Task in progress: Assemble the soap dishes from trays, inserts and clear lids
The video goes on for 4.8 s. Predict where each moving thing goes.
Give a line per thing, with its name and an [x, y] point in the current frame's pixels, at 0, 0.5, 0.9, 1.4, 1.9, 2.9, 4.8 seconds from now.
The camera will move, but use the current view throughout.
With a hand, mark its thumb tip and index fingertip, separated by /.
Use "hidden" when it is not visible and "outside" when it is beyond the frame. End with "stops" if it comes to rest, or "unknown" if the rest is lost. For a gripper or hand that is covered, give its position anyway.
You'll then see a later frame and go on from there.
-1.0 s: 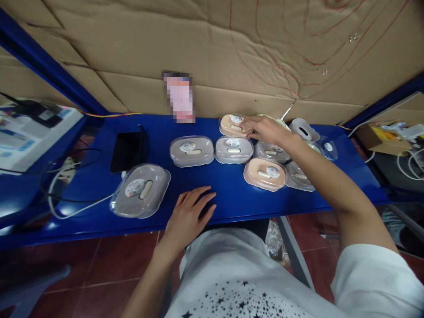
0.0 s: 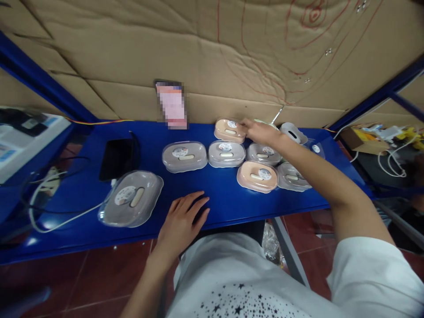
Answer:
cream soap dish tray: [275, 139] [275, 139] [275, 139] [279, 139] [292, 121] [206, 204] hidden
grey slotted soap dish insert: [293, 133] [293, 133] [293, 133] [291, 129] [328, 100] [226, 185] [217, 206]
left hand: [206, 208]/[211, 199] [208, 208]/[211, 199] [207, 209]/[211, 199] [207, 208]/[210, 198] [219, 210]/[218, 190] [214, 216]/[206, 191] [210, 223]/[201, 189]
right hand: [245, 135]/[235, 128] [243, 135]/[234, 128] [276, 109]/[269, 106] [283, 137]/[288, 132] [306, 119]/[312, 115] [238, 204]/[235, 219] unknown

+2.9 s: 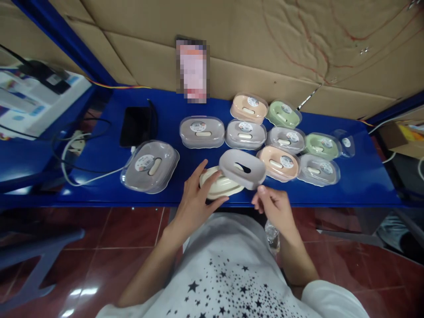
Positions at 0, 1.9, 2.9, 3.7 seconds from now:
grey slotted soap dish insert: [242, 168] [232, 188] [235, 189] [241, 170]
clear lid with sticker: [345, 143] hidden [234, 184] [234, 167]
green lidded soap dish: [322, 146] [322, 146] [322, 146] [316, 131]
left hand: [226, 196]/[221, 170] [221, 202]/[215, 168] [224, 202]/[227, 177] [234, 185]/[227, 163]

